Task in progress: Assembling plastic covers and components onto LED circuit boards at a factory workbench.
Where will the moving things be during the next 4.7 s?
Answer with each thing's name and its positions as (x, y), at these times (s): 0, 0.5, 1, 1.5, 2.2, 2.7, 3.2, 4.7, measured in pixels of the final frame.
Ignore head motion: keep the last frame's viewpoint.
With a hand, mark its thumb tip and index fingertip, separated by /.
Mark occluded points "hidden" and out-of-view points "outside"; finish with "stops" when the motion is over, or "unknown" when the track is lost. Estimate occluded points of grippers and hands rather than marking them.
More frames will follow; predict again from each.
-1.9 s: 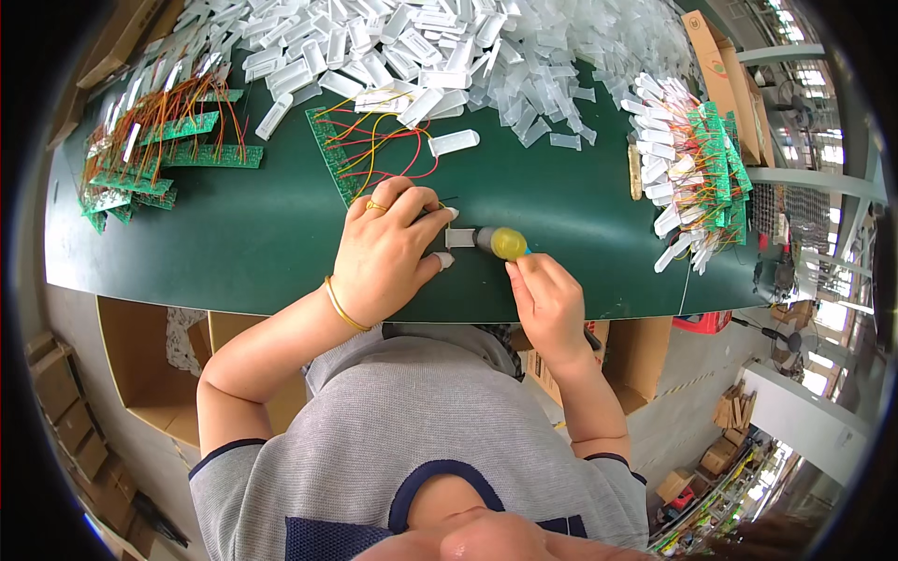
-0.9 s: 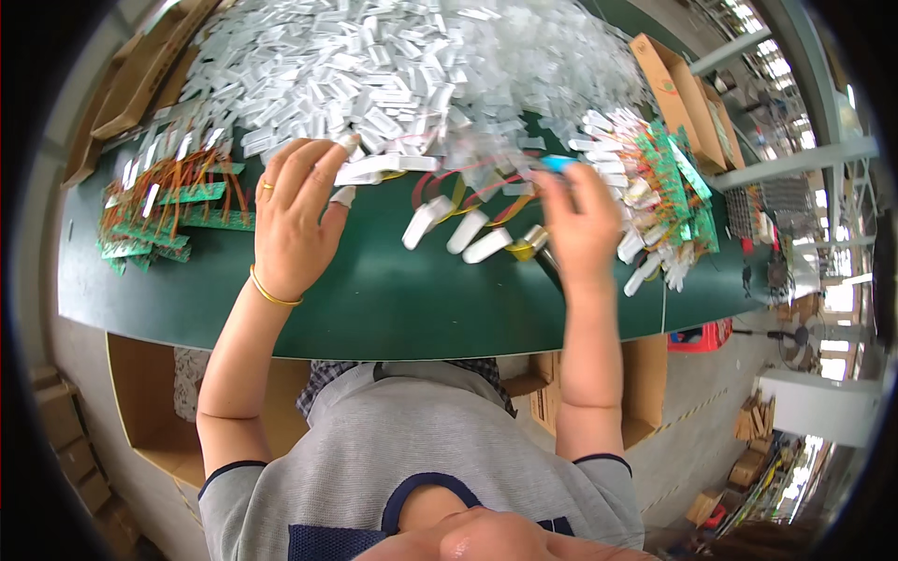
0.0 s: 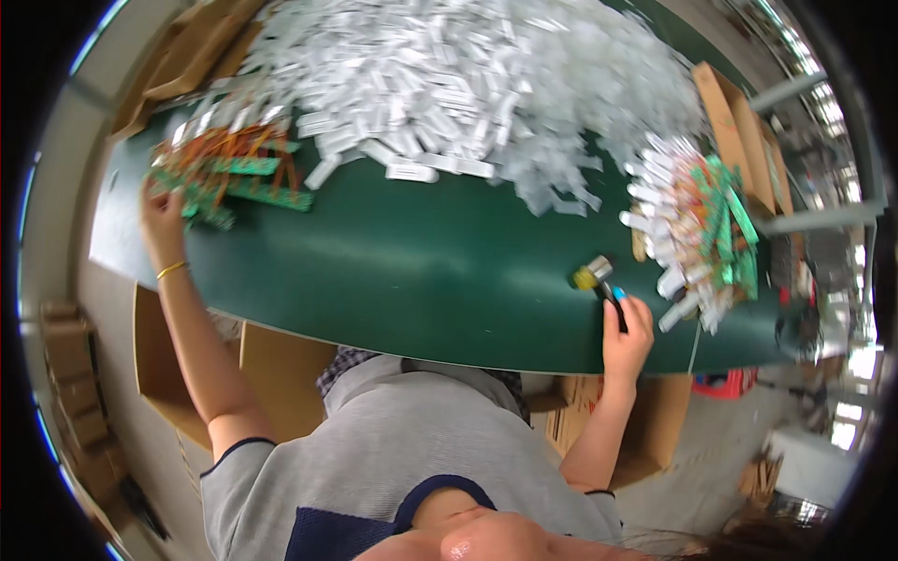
green circuit board with wired LEDs: (182, 189) (151, 106) (346, 234) (351, 228) (350, 225) (356, 229) (357, 230) (355, 255)
tape-wrapped knife: (638, 241) (641, 238) (562, 232) (535, 222) stops
white plastic housing: hidden hidden (481, 169) (483, 183) (467, 256) (472, 266) (474, 269) (482, 269)
left hand: (173, 187)/(152, 171) (125, 115)/(110, 86) (334, 235)/(347, 189) (422, 266)/(442, 253) (417, 268)/(425, 262) (439, 262)/(462, 248) (442, 252)/(450, 242) (451, 278)/(469, 255)
right hand: (608, 304)/(620, 295) (635, 245)/(648, 242) (571, 255)/(582, 238) (487, 215)/(491, 204) (474, 268)/(481, 256) (485, 277)/(491, 261) (482, 284)/(485, 276) (509, 255)/(516, 255)

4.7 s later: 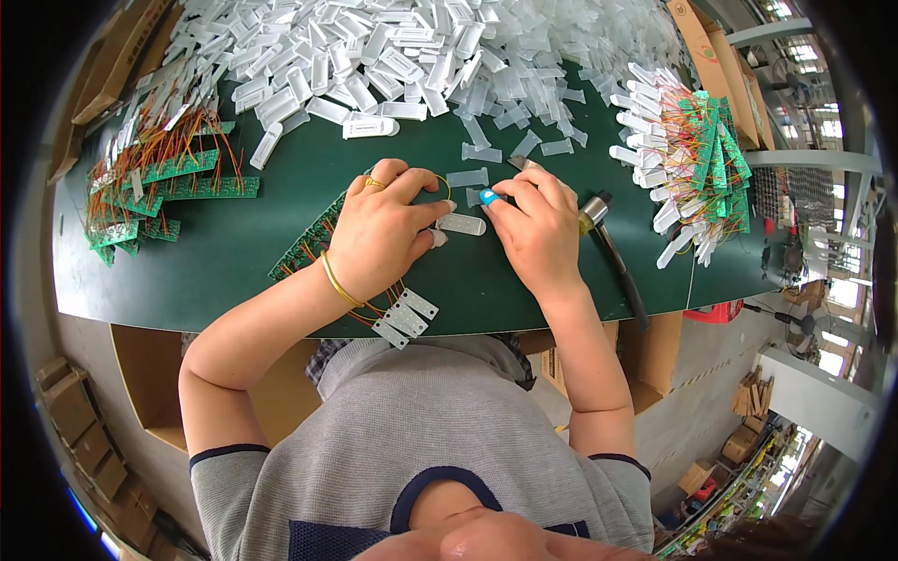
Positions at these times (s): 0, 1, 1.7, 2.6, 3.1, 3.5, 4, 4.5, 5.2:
small mallet with yellow head: (605, 238) (601, 238) (520, 233) (594, 208) stops
green circuit board with wired LEDs: (316, 236) (314, 237) (315, 237) (301, 208) (300, 216) (298, 214) (311, 213) (323, 210) (331, 221)
white plastic housing: (462, 224) (462, 219) (460, 217) (431, 172) (473, 183) stops
white plastic housing: hidden hidden hidden (460, 79) (459, 182) (457, 219) (445, 229) stops
clear plastic cover: (477, 196) (462, 219) (461, 217) (433, 172) hidden hidden hidden hidden hidden
left hand: (428, 240)/(445, 210) (423, 240)/(445, 200) (419, 237)/(442, 198) (393, 197)/(406, 155) (379, 266)/(405, 244) (386, 250)/(395, 237) (419, 249)/(429, 217) (414, 231)/(415, 221) (418, 249)/(437, 219)
right hand: (490, 204)/(497, 204) (573, 235)/(593, 225) (510, 249)/(515, 230) (471, 82)/(474, 65) (466, 191)/(466, 186) (479, 219)/(478, 217) (458, 238)/(462, 218) (461, 249)/(467, 240) (467, 231)/(473, 221)

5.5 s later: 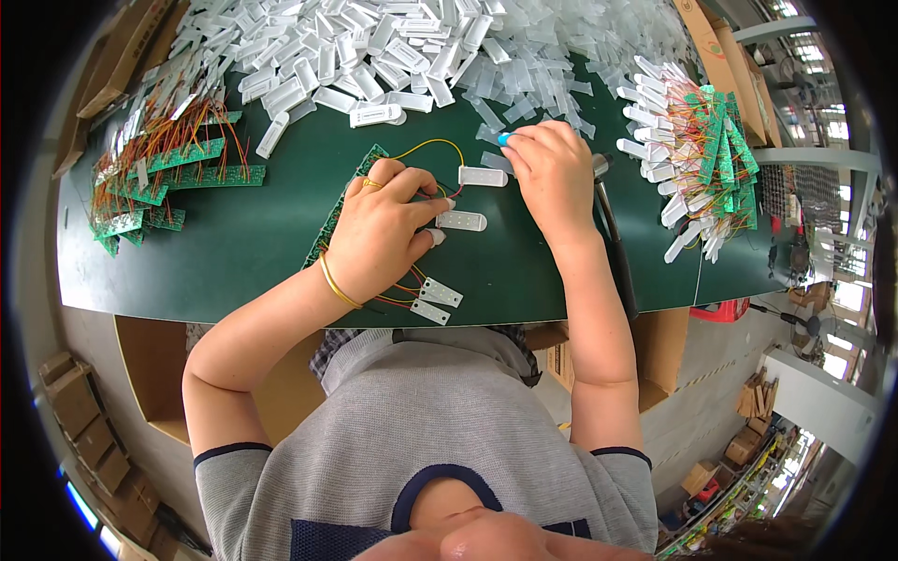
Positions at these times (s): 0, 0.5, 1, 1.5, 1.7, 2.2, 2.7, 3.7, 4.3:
small mallet with yellow head: (605, 201) (605, 201) (607, 199) (485, 236) (525, 237) (582, 186) (603, 205) stops
green circuit board with wired LEDs: (337, 208) (335, 210) (338, 209) (337, 209) (335, 209) (324, 193) (312, 176) (311, 197) (330, 199)
white plastic housing: (483, 177) (483, 177) (483, 177) (483, 177) (483, 177) (434, 136) stops
white plastic housing: (462, 220) (454, 219) (462, 220) (459, 221) (458, 221) (424, 187) (432, 169) stops
clear plastic cover: (492, 136) (455, 219) (464, 219) (460, 219) (459, 219) (429, 185) hidden hidden hidden
left hand: (426, 239)/(444, 206) (427, 239)/(444, 199) (429, 239)/(444, 200) (423, 236)/(443, 196) (425, 237)/(444, 197) (395, 201)/(407, 163) (389, 228)/(406, 201) (392, 250)/(407, 236) (422, 221)/(436, 199)
right hand: (508, 151)/(508, 141) (478, 231)/(476, 224) (599, 203)/(617, 191) (494, 259)/(488, 237) (518, 262)/(523, 246) (557, 156)/(563, 135) (479, 111)/(479, 98) (459, 241)/(449, 221) (476, 228)/(472, 217)

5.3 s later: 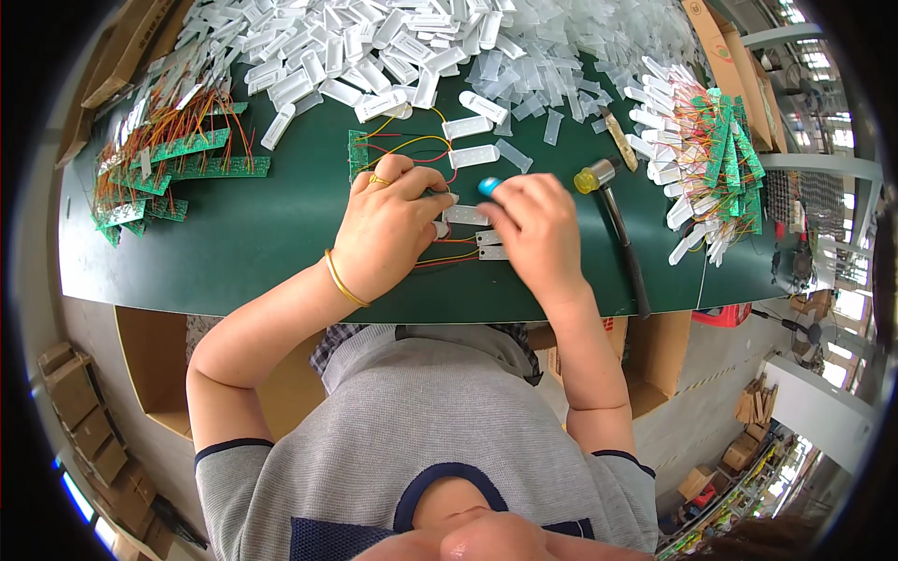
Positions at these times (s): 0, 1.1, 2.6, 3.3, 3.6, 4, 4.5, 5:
small mallet with yellow head: (610, 205) (610, 205) (574, 198) stops
green circuit board with wired LEDs: (356, 168) (356, 172) (335, 164) (315, 193) (314, 191) (324, 181) (330, 179) (334, 175)
white plastic housing: (466, 215) (460, 213) (442, 213) (421, 202) (425, 187) (439, 170) stops
white plastic housing: (484, 107) (484, 107) (484, 107) (450, 213) (444, 221) stops
clear plastic cover: (514, 156) (460, 214) (445, 213) hidden hidden hidden hidden hidden
left hand: (421, 228)/(448, 202) (436, 238)/(448, 192) (403, 232)/(419, 191) (406, 253)/(419, 233) (406, 241)/(418, 219) (412, 230)/(422, 207) (410, 220)/(428, 202) (416, 239)/(430, 206)
right hand: (485, 209)/(489, 190) (477, 223)/(474, 216) (567, 194)/(576, 181) (460, 227)/(462, 208) (456, 239)/(456, 222) (468, 230)/(468, 222) (472, 235)/(466, 229) (492, 186)/(486, 177)

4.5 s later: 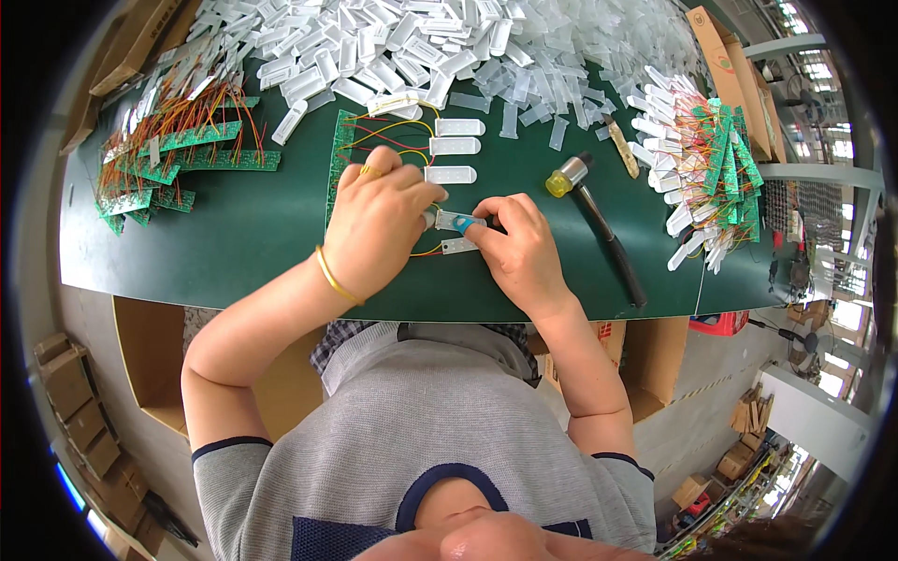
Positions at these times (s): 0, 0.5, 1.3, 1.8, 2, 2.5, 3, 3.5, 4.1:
small mallet with yellow head: (586, 203) (586, 203) (586, 203) (586, 203) (581, 196) (506, 234) (580, 195) (593, 198) (593, 198)
green circuit board with wired LEDs: (338, 177) (342, 173) (343, 173) (346, 173) (345, 173) (346, 171) (336, 169) (325, 156) (322, 164)
white plastic housing: (460, 126) (460, 126) (460, 126) (460, 126) (460, 126) (460, 126) (460, 126) (447, 114) (446, 113)
white plastic housing: (455, 146) (455, 146) (455, 146) (455, 146) (455, 146) (455, 146) (455, 146) (438, 131) (448, 131)
white plastic housing: (450, 174) (450, 174) (450, 174) (450, 174) (450, 174) (450, 174) (450, 174) (432, 149) (448, 152)
white plastic housing: (457, 222) (455, 224) (447, 220) (455, 222) (453, 223) (451, 223) (439, 221) (429, 191) (450, 179)
white plastic housing: hidden hidden hidden hidden hidden hidden hidden (441, 80) (466, 220)
clear plastic cover: (509, 121) (509, 121) (447, 219) (457, 222) (456, 223) (456, 221) (446, 219) hidden hidden
left hand: (416, 220)/(434, 203) (421, 239)/(436, 207) (421, 240)/(435, 202) (426, 242)/(437, 204) (425, 242)/(436, 202) (425, 241)/(434, 201) (409, 239)/(418, 199) (403, 221)/(417, 192) (424, 242)/(436, 220)
right hand: (476, 237)/(471, 230) (497, 189)/(491, 180) (461, 230)/(459, 223) (539, 213)/(554, 206) (585, 206)/(594, 188) (507, 253)/(508, 231) (571, 193)/(579, 183) (465, 86)/(471, 74) (463, 247)/(467, 232)

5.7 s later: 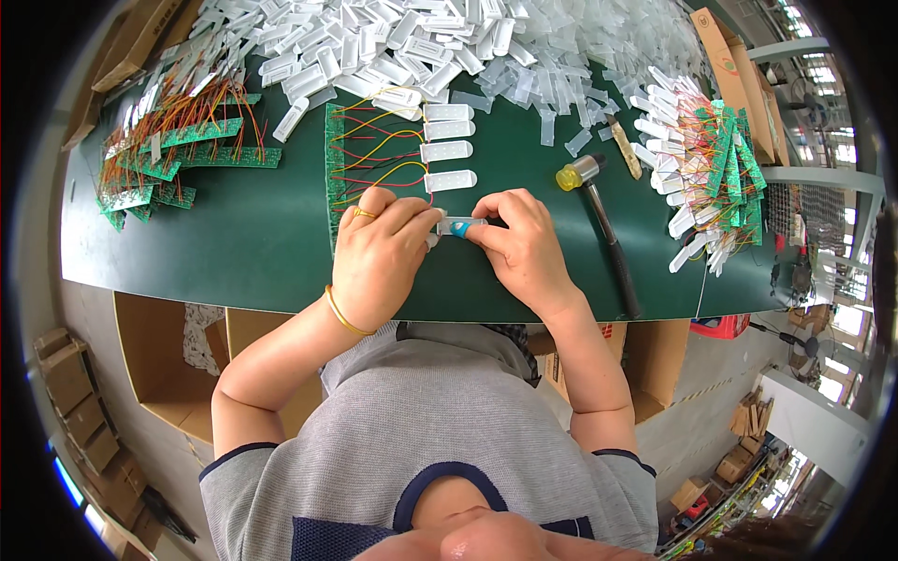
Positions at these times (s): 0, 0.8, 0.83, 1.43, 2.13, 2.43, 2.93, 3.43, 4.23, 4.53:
small mallet with yellow head: (595, 202) (595, 202) (595, 202) (595, 202) (556, 213) (479, 238) (570, 211) (629, 269) hidden hidden
green circuit board with wired LEDs: (335, 174) (340, 167) (341, 168) (343, 168) (343, 169) (343, 169) (347, 177) (495, 136) hidden hidden
white plastic housing: (450, 181) (450, 181) (450, 181) (450, 181) (450, 181) (450, 181) (468, 173) hidden hidden hidden
white plastic housing: (463, 226) (463, 222) (464, 223) (454, 222) (464, 220) (468, 220) (473, 210) hidden hidden hidden
clear plastic cover: (547, 128) (511, 167) (508, 174) (453, 221) (463, 220) (467, 216) (474, 210) hidden hidden hidden
left hand: (418, 241)/(439, 213) (427, 245)/(443, 212) (428, 246)/(443, 212) (430, 248)/(440, 200) (430, 248)/(440, 200) (431, 246)/(442, 190) (347, 200)/(329, 144) (421, 144)/(479, 94) outside/(151, 553) unknown
right hand: (480, 238)/(468, 233) (529, 177)/(535, 171) (524, 188)/(527, 184) (469, 232)/(468, 224) (559, 228)/(563, 211) (494, 261)/(488, 241) (570, 224)/(576, 207) (509, 151)/(535, 122) (450, 64)/(466, 26) (448, 53)/(449, 38)

